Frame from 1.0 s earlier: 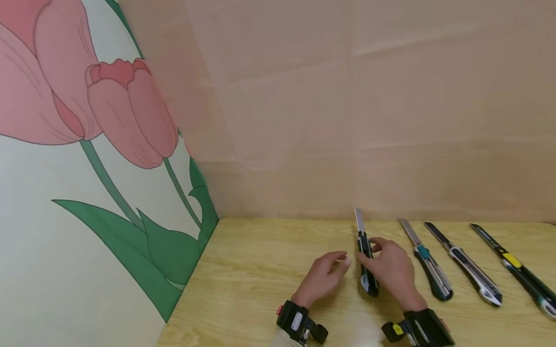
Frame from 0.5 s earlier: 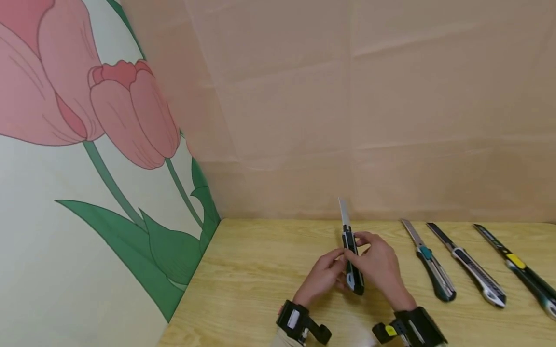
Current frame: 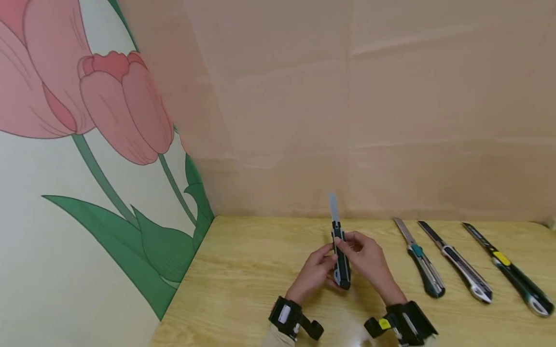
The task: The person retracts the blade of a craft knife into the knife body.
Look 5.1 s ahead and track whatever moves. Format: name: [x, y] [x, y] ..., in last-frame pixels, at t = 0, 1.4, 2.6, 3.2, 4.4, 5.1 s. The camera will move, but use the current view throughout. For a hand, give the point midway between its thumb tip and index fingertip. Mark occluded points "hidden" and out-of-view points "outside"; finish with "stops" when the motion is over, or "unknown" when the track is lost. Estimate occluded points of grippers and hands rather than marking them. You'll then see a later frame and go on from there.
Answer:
left hand: [355, 249] [363, 270] stops
right hand: [354, 239] [358, 234] [360, 231] [366, 230] [362, 232] [361, 233]

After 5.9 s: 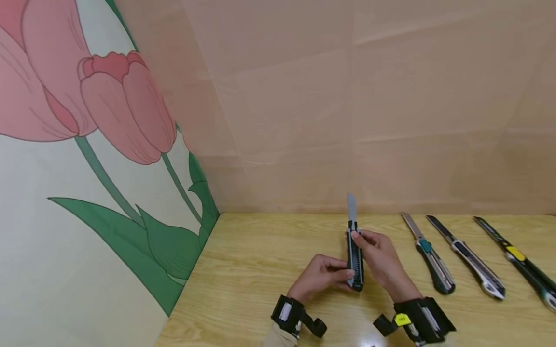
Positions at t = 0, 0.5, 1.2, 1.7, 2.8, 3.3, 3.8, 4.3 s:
black and silver craft knife: [354, 255] [352, 252] [348, 250] [348, 249] [348, 248] [348, 246] stops
left hand: [368, 270] [365, 267] [362, 264] stops

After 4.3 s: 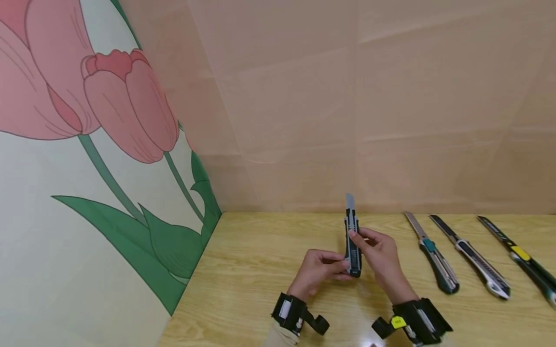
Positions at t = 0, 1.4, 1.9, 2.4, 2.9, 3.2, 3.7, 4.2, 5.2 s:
right hand: [365, 230] [366, 229] [364, 232] [363, 232] [362, 237] [361, 237] [359, 237] stops

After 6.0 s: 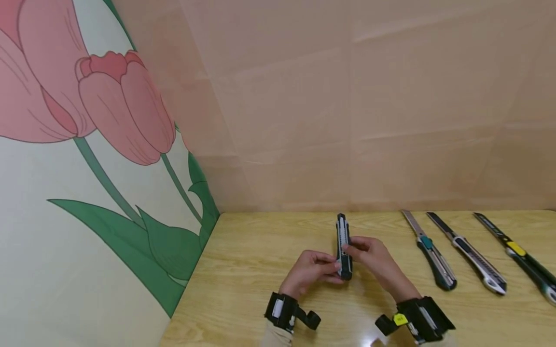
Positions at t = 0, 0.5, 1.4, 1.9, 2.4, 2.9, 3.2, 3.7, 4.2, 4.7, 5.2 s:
black and silver craft knife: [344, 247] [343, 262] [324, 278] [323, 278] [324, 279] [327, 280] [322, 277] [328, 271] stops
craft knife with teal slider: [431, 254] [431, 254] [431, 254] [431, 254] [431, 254] [431, 254] [431, 254] [431, 254] [428, 246] [425, 248] [410, 249]
left hand: [356, 265] [354, 277] [336, 285] [330, 278] [333, 283] [331, 284] [331, 285] [332, 283] [331, 283] [331, 283] [329, 273]
right hand: [357, 241] [359, 244] [343, 261] [337, 263] [334, 264] [342, 259] [374, 246] [445, 236] [439, 244] [433, 243] [417, 237]

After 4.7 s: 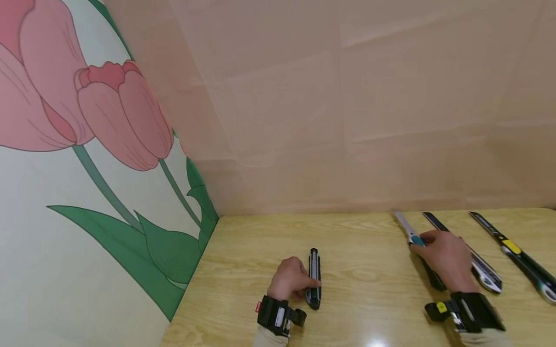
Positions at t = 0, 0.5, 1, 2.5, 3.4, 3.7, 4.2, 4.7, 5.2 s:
craft knife with teal slider: [420, 248] [405, 249] [375, 246] [358, 244] stops
left hand: [328, 284] [327, 274] [360, 267] [369, 265] [372, 269] stops
right hand: [430, 243] [414, 237] [386, 232] [374, 225] [377, 225] [376, 227] stops

